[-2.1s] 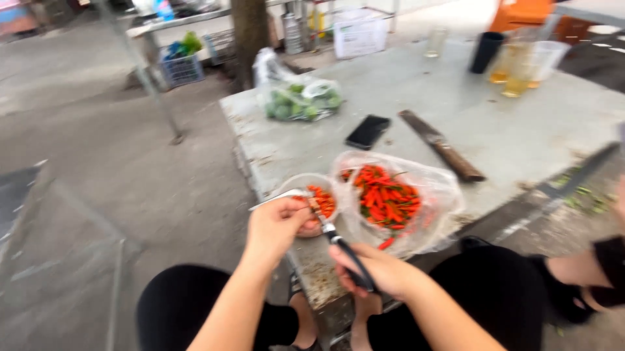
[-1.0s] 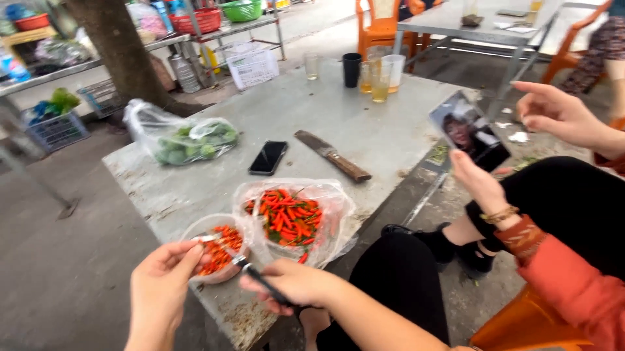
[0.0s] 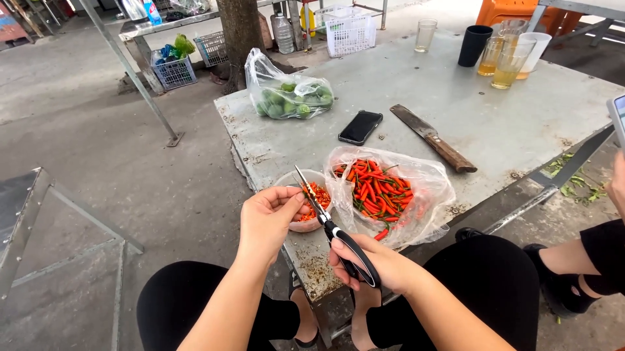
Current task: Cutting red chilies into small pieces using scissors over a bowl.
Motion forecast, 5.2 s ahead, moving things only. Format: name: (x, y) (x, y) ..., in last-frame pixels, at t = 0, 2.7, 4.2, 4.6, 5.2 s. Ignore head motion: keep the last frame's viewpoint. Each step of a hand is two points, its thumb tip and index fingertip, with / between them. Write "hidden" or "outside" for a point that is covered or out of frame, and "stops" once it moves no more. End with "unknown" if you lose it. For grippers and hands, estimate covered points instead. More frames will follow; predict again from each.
right hand: (332, 243)/(335, 267) (323, 247)/(340, 273) (326, 246)/(338, 273) (324, 249)/(337, 275) (330, 230)/(329, 255)

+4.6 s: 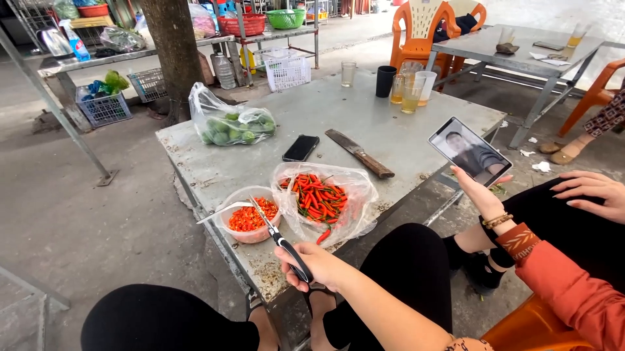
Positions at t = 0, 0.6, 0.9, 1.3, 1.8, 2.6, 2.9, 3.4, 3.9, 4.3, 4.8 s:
black-and-white kitchen scissors: (278, 238) (281, 219) (293, 198) (353, 209) (367, 200) (364, 205) (364, 203) (362, 204) (354, 209) (300, 221) (266, 230)
red chili pepper: hidden hidden hidden hidden hidden hidden hidden (321, 171) (313, 182) (276, 194) (251, 217)
right hand: (274, 249)/(287, 272) (277, 229)/(279, 253) (295, 209)/(288, 234) (355, 219)/(337, 236) (372, 209)/(351, 227) (370, 217)/(349, 234) (368, 215)/(349, 232) (364, 216)/(348, 234) (355, 220)/(341, 238) (299, 235)/(293, 256) (266, 242)/(269, 268)

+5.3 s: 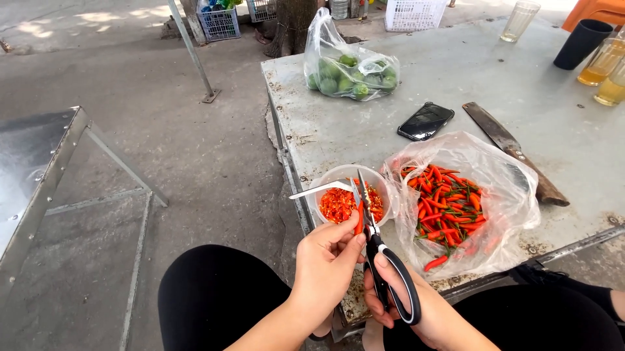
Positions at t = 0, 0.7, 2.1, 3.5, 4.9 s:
left hand: (362, 238)/(363, 216) (360, 235)/(361, 215) (357, 232)/(358, 214) (356, 228)/(358, 216) (355, 220)/(360, 218)

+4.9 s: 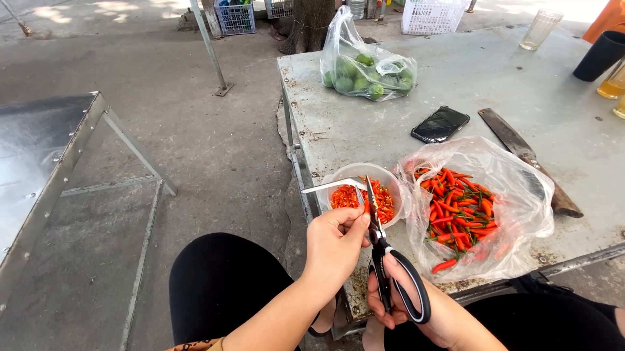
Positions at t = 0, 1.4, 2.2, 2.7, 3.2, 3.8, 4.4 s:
left hand: (368, 216)/(372, 215) (360, 218)/(369, 220) (360, 214)/(366, 218) (359, 213)/(363, 219) (357, 212)/(362, 219) (359, 209)/(358, 212) (361, 210)/(363, 216)

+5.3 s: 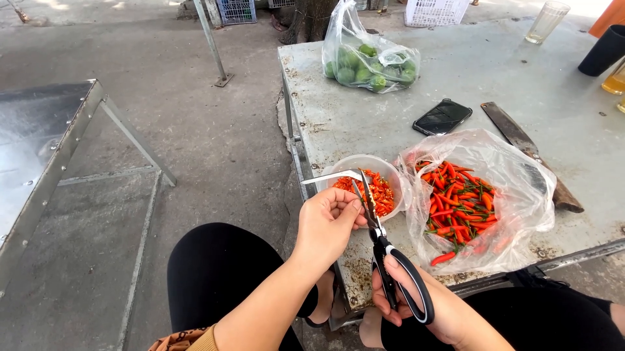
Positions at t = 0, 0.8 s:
black-and-white kitchen scissors: (380, 240) (428, 231)
left hand: (358, 203)/(361, 205) (211, 236)/(211, 234)
right hand: (384, 257)/(375, 290) (430, 252)/(410, 275)

